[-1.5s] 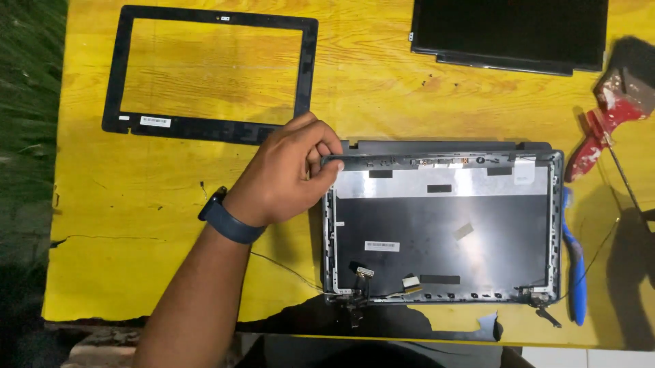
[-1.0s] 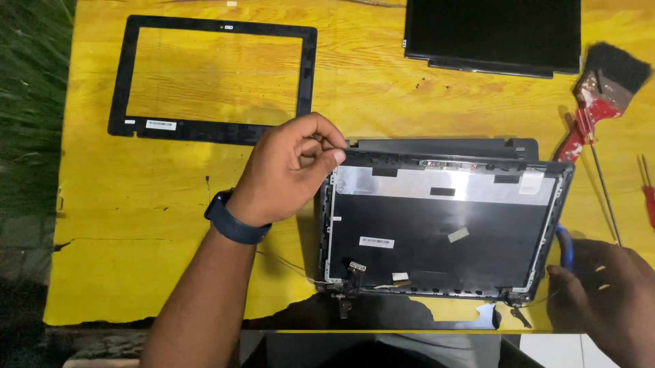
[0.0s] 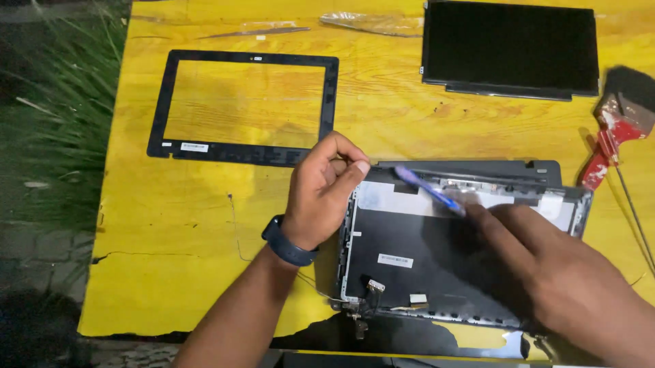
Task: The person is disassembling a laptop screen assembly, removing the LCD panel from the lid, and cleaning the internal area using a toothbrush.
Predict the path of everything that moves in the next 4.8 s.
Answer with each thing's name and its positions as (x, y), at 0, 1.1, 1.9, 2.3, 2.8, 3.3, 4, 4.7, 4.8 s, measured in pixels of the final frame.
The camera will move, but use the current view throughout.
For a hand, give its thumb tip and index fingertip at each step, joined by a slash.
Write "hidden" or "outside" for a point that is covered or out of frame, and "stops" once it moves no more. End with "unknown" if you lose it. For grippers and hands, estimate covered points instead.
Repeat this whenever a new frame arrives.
laptop lid back cover: (458, 250) (463, 246) (451, 257) (451, 246) (449, 237) stops
blue toothbrush: (452, 205) (420, 189) (398, 212) (387, 256) (370, 284) (372, 301) (362, 307) (371, 264) (364, 319)
left hand: (365, 162)/(362, 164) (326, 147)/(338, 140) (337, 156)/(345, 145) (340, 158)/(350, 146) (335, 156)/(345, 140) stops
right hand: (531, 265)/(471, 200) (478, 234)/(442, 179) (446, 240)/(421, 193) (465, 263)/(412, 230) (447, 277)/(399, 247) (465, 288)/(398, 263) (447, 277)/(390, 261) (467, 262)/(404, 229) (455, 279)/(392, 265)

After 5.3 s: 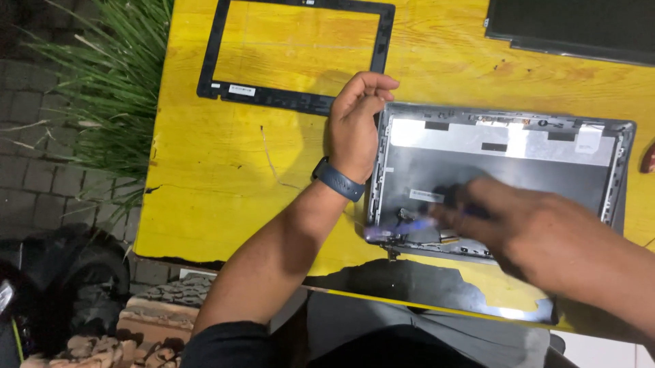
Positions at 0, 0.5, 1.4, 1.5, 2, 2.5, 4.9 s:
blue toothbrush: (426, 223) (436, 199) (444, 166) (457, 145) (449, 157) (439, 192) outside
left hand: (378, 102)/(394, 89) (380, 104)/(398, 92) (380, 102)/(397, 90) (379, 102)/(397, 90) (378, 102)/(396, 91) (378, 101)/(396, 91) (418, 122)/(416, 108)
right hand: (497, 234)/(432, 207) (496, 227)/(449, 186) (478, 200)/(449, 169) (489, 188)/(460, 154) (474, 204)/(450, 178) (500, 211)/(443, 200) outside

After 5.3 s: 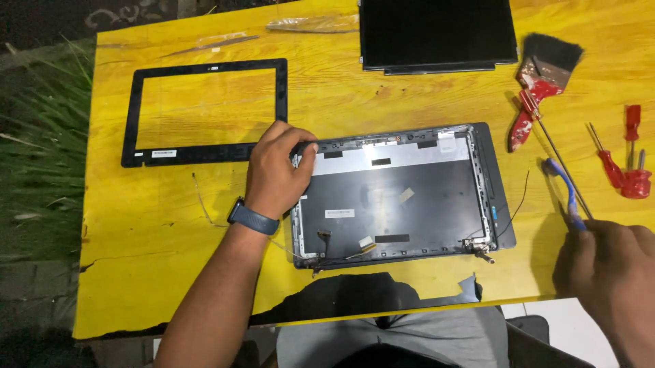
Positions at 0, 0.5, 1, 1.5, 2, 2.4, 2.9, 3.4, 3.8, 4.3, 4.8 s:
blue toothbrush: (571, 200) (544, 201) (558, 209) stops
right hand: (583, 236)/(589, 229) (574, 199)/(581, 189) (575, 185)/(574, 178) (578, 187)/(579, 188) stops

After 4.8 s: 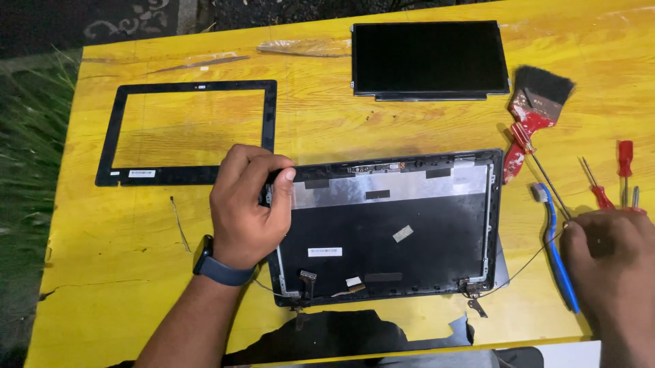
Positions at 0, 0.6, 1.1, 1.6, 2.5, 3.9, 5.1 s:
blue toothbrush: (553, 246) (553, 246) (553, 246) (553, 246) (566, 233) (449, 253) (432, 262)
right hand: (574, 224)/(572, 228) (574, 224)/(577, 226) (574, 227)/(575, 226) (572, 227)/(574, 228) (556, 256)/(569, 257) (483, 290)/(471, 266) (513, 284)/(471, 265)

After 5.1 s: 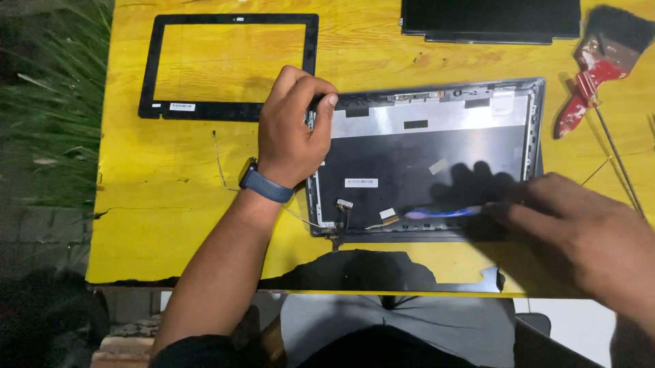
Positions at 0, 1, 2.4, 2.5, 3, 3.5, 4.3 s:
blue toothbrush: (466, 212) (453, 241) (512, 103) (499, 133) (473, 186) (477, 143) (510, 100)
right hand: (551, 236)/(508, 215) (488, 272)/(474, 249) (527, 120)/(532, 103) (518, 148)/(514, 132) (500, 190)/(487, 178) (510, 153)/(497, 146) (534, 109)/(545, 94)

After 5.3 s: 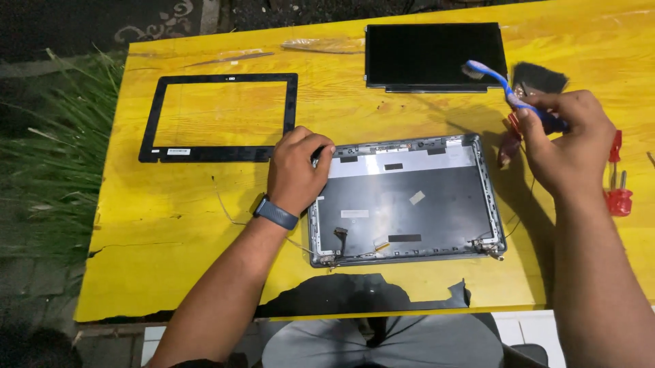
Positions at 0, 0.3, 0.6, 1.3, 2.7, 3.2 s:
blue toothbrush: (514, 98) (513, 98) (525, 91) (519, 92) (498, 114) (488, 120)
left hand: (328, 147)/(331, 148) (324, 144)/(326, 139) (316, 144)/(318, 143) (314, 149)/(309, 158) (294, 152)/(306, 148) (304, 150)/(306, 150)
right hand: (519, 109)/(530, 102) (520, 109)/(532, 102) (536, 105)/(541, 98) (536, 107)/(539, 102) (506, 136)/(507, 126) (483, 152)/(489, 129)

